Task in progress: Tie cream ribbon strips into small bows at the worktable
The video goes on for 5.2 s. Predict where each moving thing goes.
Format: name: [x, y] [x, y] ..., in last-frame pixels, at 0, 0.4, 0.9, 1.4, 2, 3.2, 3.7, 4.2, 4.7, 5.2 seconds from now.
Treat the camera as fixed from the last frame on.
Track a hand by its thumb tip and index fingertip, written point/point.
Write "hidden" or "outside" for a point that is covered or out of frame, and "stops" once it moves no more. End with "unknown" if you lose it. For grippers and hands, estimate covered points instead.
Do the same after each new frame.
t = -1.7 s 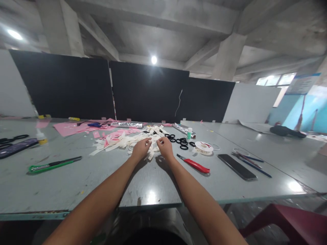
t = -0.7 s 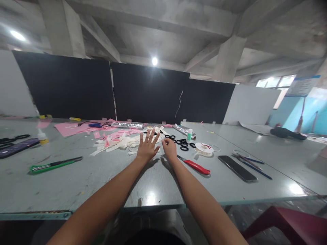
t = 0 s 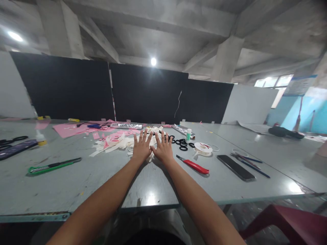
left hand: [151, 146]/[152, 132] [147, 147]/[145, 148] [151, 151]/[149, 150] unknown
right hand: [151, 147]/[156, 132] [162, 141]/[162, 141] [158, 145]/[158, 148] [155, 144]/[156, 147] [156, 145]/[156, 147] [155, 144]/[158, 149] [156, 142]/[159, 147] [155, 143]/[155, 146] stops

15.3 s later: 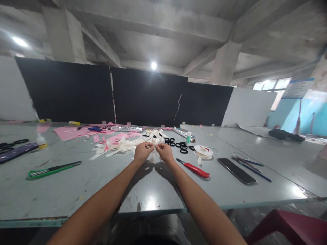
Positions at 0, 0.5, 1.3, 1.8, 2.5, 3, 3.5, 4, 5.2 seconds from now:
cream ribbon bow: [154, 150] [152, 147] [152, 147] [154, 149] [158, 154] [158, 156] [156, 155] stops
black hair tie: [183, 151] [183, 151] [183, 151] [183, 151] [183, 151] [183, 151] [158, 152] [158, 152] [157, 155]
left hand: [154, 146]/[154, 146] [141, 139]/[142, 140] [151, 141]/[150, 144] [154, 143]/[153, 147] [148, 147]/[148, 147] [154, 157]/[157, 151] [153, 153]/[154, 151] [153, 158]/[153, 153] [152, 155]/[155, 153]
right hand: [156, 146]/[155, 148] [159, 144]/[158, 145] [155, 146]/[154, 145] [156, 144]/[158, 148] [162, 149]/[162, 154] [183, 151]/[182, 150] [159, 153]/[158, 153] [159, 153]/[158, 153] [157, 157]/[157, 158]

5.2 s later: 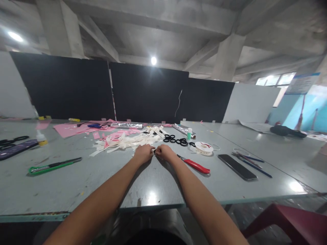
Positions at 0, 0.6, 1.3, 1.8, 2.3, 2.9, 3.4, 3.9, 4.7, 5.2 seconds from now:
cream ribbon bow: [155, 151] [155, 146] [155, 141] stops
left hand: [152, 151]/[155, 150] [152, 146]/[152, 146] [152, 140]/[151, 138] [157, 144]/[154, 146] [153, 142]/[151, 145] [156, 142]/[154, 145] [157, 144]/[150, 149] [158, 144]/[158, 145] [154, 141]/[153, 144] [155, 142]/[154, 144]
right hand: [158, 153]/[157, 154] [159, 143]/[158, 147] [153, 147]/[155, 149] [156, 144]/[155, 145] [154, 147]/[155, 149] [155, 144]/[158, 148] [156, 141]/[157, 143] [159, 139]/[160, 144] [155, 142]/[155, 145] [156, 141]/[155, 143]

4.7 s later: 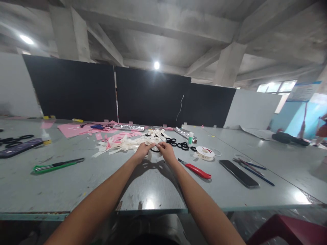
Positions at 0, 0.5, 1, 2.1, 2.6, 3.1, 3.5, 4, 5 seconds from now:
cream ribbon bow: [155, 144] [155, 145] [155, 146] [157, 144] [158, 130] [156, 124] [160, 122] [160, 130] [160, 133]
black hair tie: [155, 149] [157, 149] [155, 146] [157, 147] [159, 134] [156, 128] [162, 126] [162, 134] [163, 136]
left hand: [156, 144]/[155, 147] [157, 145]/[156, 147] [155, 143]/[155, 145] [158, 146]/[155, 144] [156, 131]/[156, 133] [154, 123]/[152, 126] [140, 119]/[141, 120] [138, 118]/[139, 120] [144, 140]/[146, 139]
right hand: [157, 145]/[157, 148] [158, 145]/[157, 146] [154, 148]/[154, 144] [157, 141]/[160, 143] [159, 129]/[162, 133] [157, 123]/[158, 126] [161, 121]/[162, 123] [162, 130]/[163, 130] [167, 133]/[166, 132]

